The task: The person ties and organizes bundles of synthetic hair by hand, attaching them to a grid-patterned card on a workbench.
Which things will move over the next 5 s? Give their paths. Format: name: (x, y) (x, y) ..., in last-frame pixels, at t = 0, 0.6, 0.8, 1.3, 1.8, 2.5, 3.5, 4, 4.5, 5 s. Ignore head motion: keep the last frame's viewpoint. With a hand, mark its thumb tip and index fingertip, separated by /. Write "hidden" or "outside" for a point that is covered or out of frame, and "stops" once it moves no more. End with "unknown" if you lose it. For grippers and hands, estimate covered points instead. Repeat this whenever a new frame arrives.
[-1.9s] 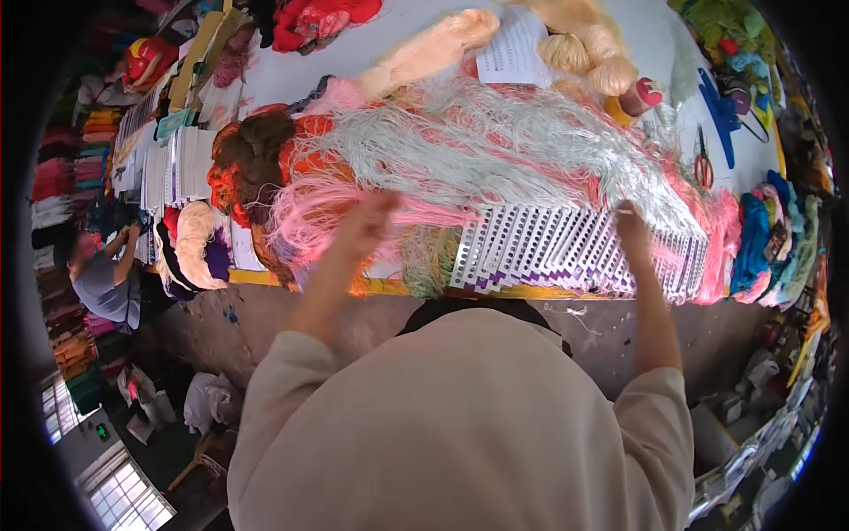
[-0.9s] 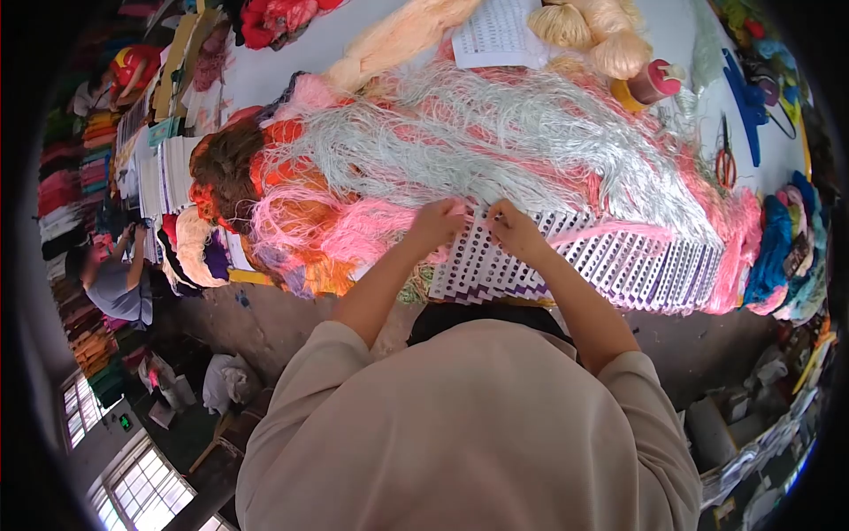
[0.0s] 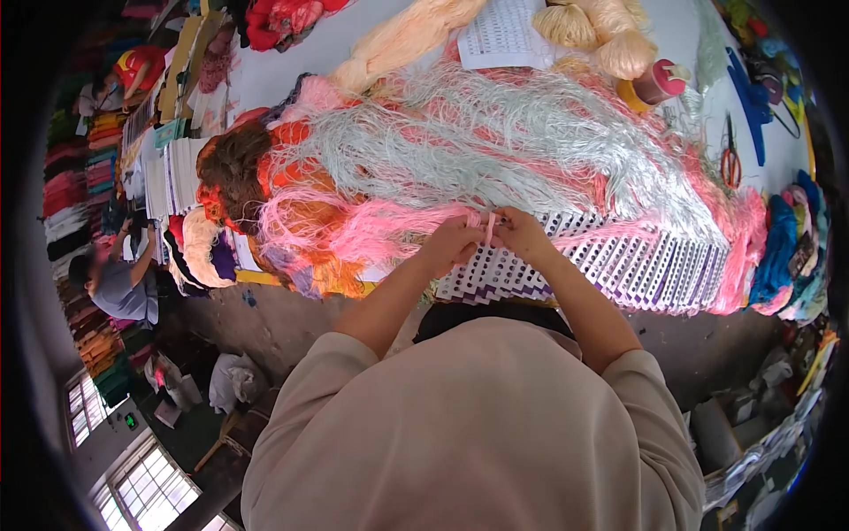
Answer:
thin pink strand bundle: (494, 228) (381, 202) (358, 213) hidden hidden hidden hidden hidden hidden hidden
thin pink strand bundle: hidden hidden hidden (376, 293) (351, 321) (344, 337) (376, 334) (379, 319) (383, 292) (549, 231)
left hand: (485, 234)/(490, 234) (296, 186)/(302, 192) (283, 198)/(293, 202) (355, 276)/(401, 259) (312, 292)/(363, 290) (315, 317)/(361, 315) (352, 311)/(399, 308) (354, 287)/(397, 290) (341, 249)/(382, 247) (272, 227)/(278, 242)
right hand: (494, 227)/(494, 217) (489, 235)/(497, 218) (486, 242)/(493, 219) (388, 293)/(388, 277) (382, 313)/(376, 305) (369, 333)/(370, 329) (391, 333)/(393, 330) (401, 325)/(400, 319) (430, 307)/(429, 309) (720, 266)/(708, 261)

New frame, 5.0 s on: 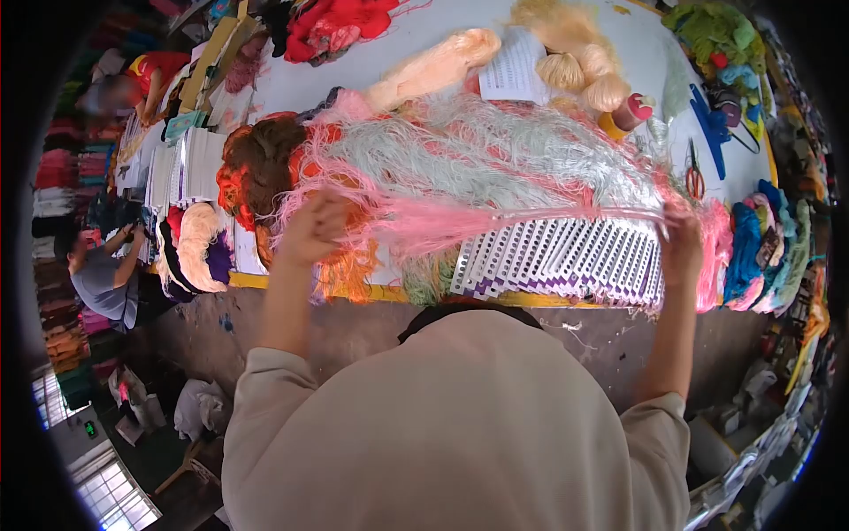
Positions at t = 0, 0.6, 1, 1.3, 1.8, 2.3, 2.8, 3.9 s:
thin pink strand bundle: (557, 214) (654, 241) (604, 225) (609, 221) (606, 233) (604, 231) (602, 227) (443, 180)
left hand: (324, 189)/(329, 201) (420, 206)/(427, 204) (507, 218)/(500, 225) (515, 217)/(512, 222) (480, 208)/(482, 211) (487, 206)/(486, 212) (499, 196)/(505, 201) (377, 151)/(383, 158)
right hand: (690, 221)/(681, 219) (603, 220)/(600, 213) (522, 218)/(522, 217) (523, 215)/(524, 215) (523, 220)/(523, 220) (518, 222)/(517, 219) (519, 221)/(518, 217) (519, 230)/(523, 218)

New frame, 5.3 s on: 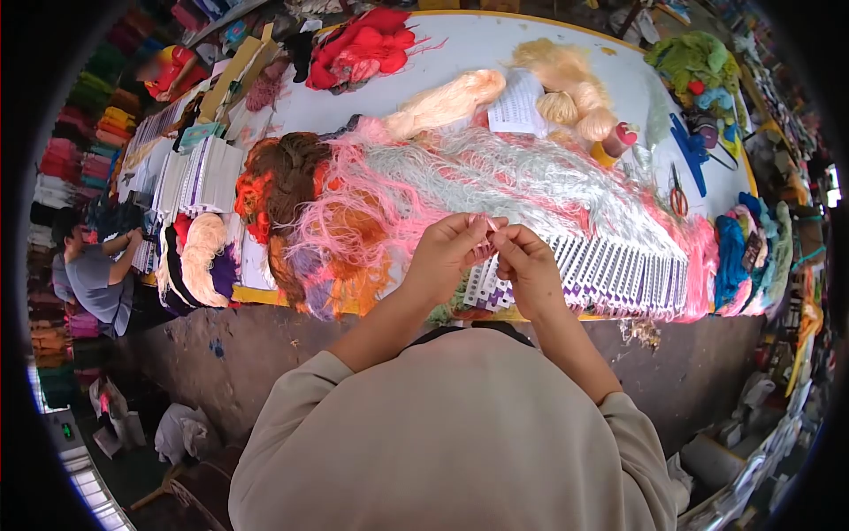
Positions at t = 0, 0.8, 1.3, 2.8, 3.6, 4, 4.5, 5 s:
thin pink strand bundle: (486, 239) (476, 246) (712, 295) (625, 252) (643, 262) (603, 271) (672, 243) (719, 248)
left hand: (477, 219)/(495, 223) (444, 224)/(489, 235) (399, 201)/(410, 203) (536, 234)/(538, 238) (570, 236)/(570, 241) (575, 216)/(575, 225) (654, 207)/(653, 212) (718, 257)/(712, 256)
right hand: (501, 235)/(496, 236) (462, 263)/(467, 254) (745, 291)/(739, 287) (544, 232)/(545, 229) (580, 238)/(578, 236) (620, 275)/(615, 273) (705, 265)/(708, 261) (730, 243)/(730, 241)

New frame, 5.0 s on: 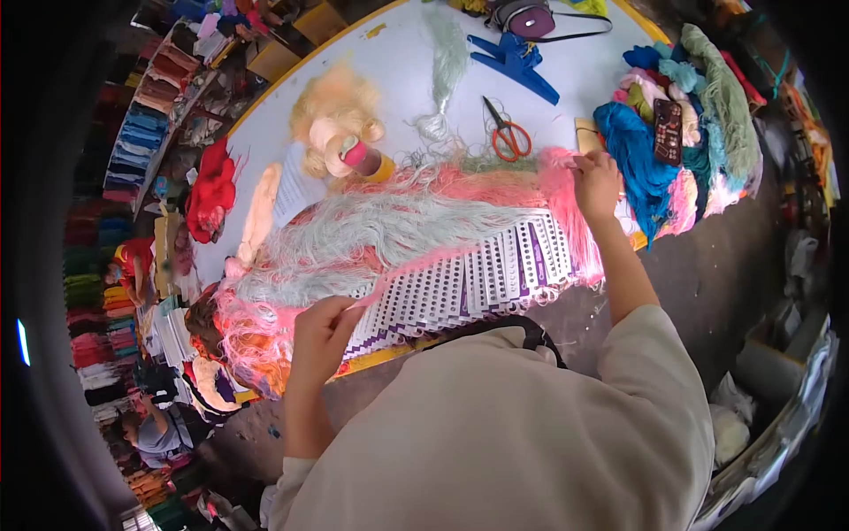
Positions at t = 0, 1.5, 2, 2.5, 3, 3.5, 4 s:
thick pink strand bundle: (568, 206) (413, 222) (390, 295) (364, 304) (355, 311) (306, 321) (338, 332)
left hand: (358, 312)/(357, 310) (402, 268)/(403, 253) (350, 309)/(357, 317) (332, 317)/(335, 321) (317, 326)/(324, 325) (254, 348)/(259, 342) (287, 352)/(290, 358)
right hand: (574, 166)/(574, 160) (371, 258)/(369, 211) (395, 267)/(375, 238) (391, 270)/(386, 249) (330, 312)/(329, 298) (273, 345)/(270, 335) (305, 359)/(307, 357)

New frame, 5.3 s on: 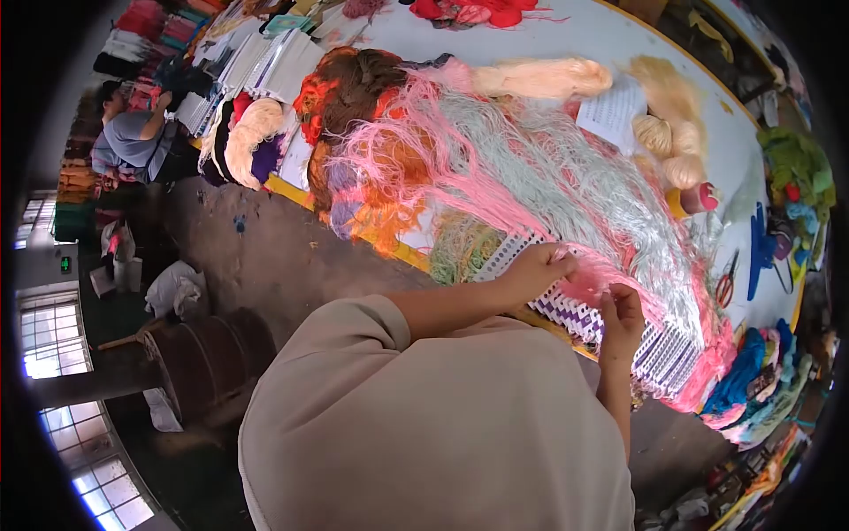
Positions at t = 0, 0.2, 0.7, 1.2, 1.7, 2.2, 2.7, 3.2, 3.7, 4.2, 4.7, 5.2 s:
thick pink strand bundle: (589, 276) (594, 282) (597, 279) (605, 271) (618, 271) (618, 259) (626, 260) (613, 269) (678, 276) (797, 266) (772, 351) (804, 325)
left hand: (580, 272)/(575, 278) (587, 292)/(583, 288) (588, 289)/(589, 282) (598, 278)/(594, 275) (623, 266)/(619, 269) (611, 242)/(609, 247) (620, 252)/(618, 260) (624, 249)/(620, 254) (674, 243)/(657, 248) unknown
right hand: (602, 297)/(606, 288) (590, 296)/(596, 286) (601, 293)/(608, 287) (612, 287)/(620, 281) (624, 280)/(629, 274) (630, 279)/(635, 268) (632, 274)/(638, 257) (626, 280)/(645, 252) (705, 303)/(709, 296) (782, 319)/(781, 306) (770, 351)/(813, 279) (812, 328)/(804, 316)

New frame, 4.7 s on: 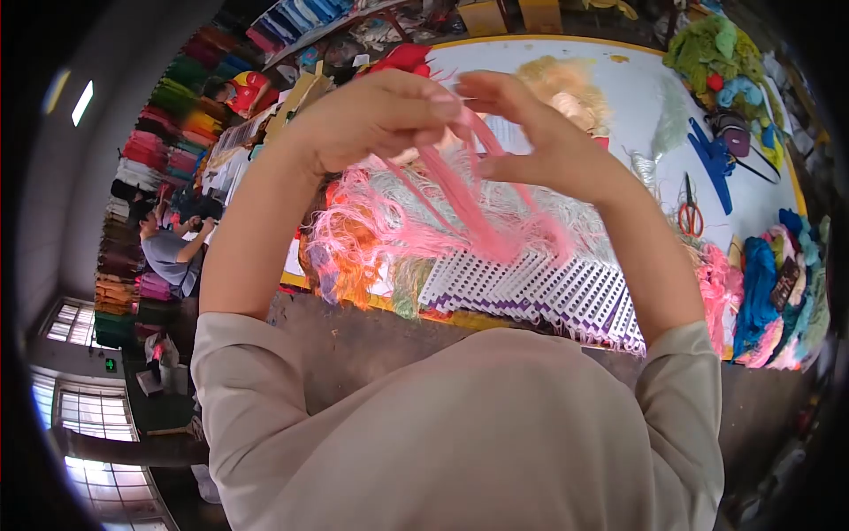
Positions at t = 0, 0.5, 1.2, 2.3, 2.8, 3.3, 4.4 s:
thick pink strand bundle: (458, 166) (468, 118) (452, 116) (355, 212) (371, 193) (378, 192) (377, 189)
left hand: (450, 107)/(456, 125) (403, 100)/(429, 109) (249, 41)/(268, 55) (331, 186)/(360, 187) (365, 170)/(389, 170) (375, 175)/(395, 176) (377, 174)/(395, 175)
right hand: (488, 170)/(471, 88) (550, 107)/(547, 113) (616, 192)/(615, 194) (357, 241)/(363, 232) (404, 212)/(411, 201) (395, 190)/(395, 191) (393, 190)/(394, 190)

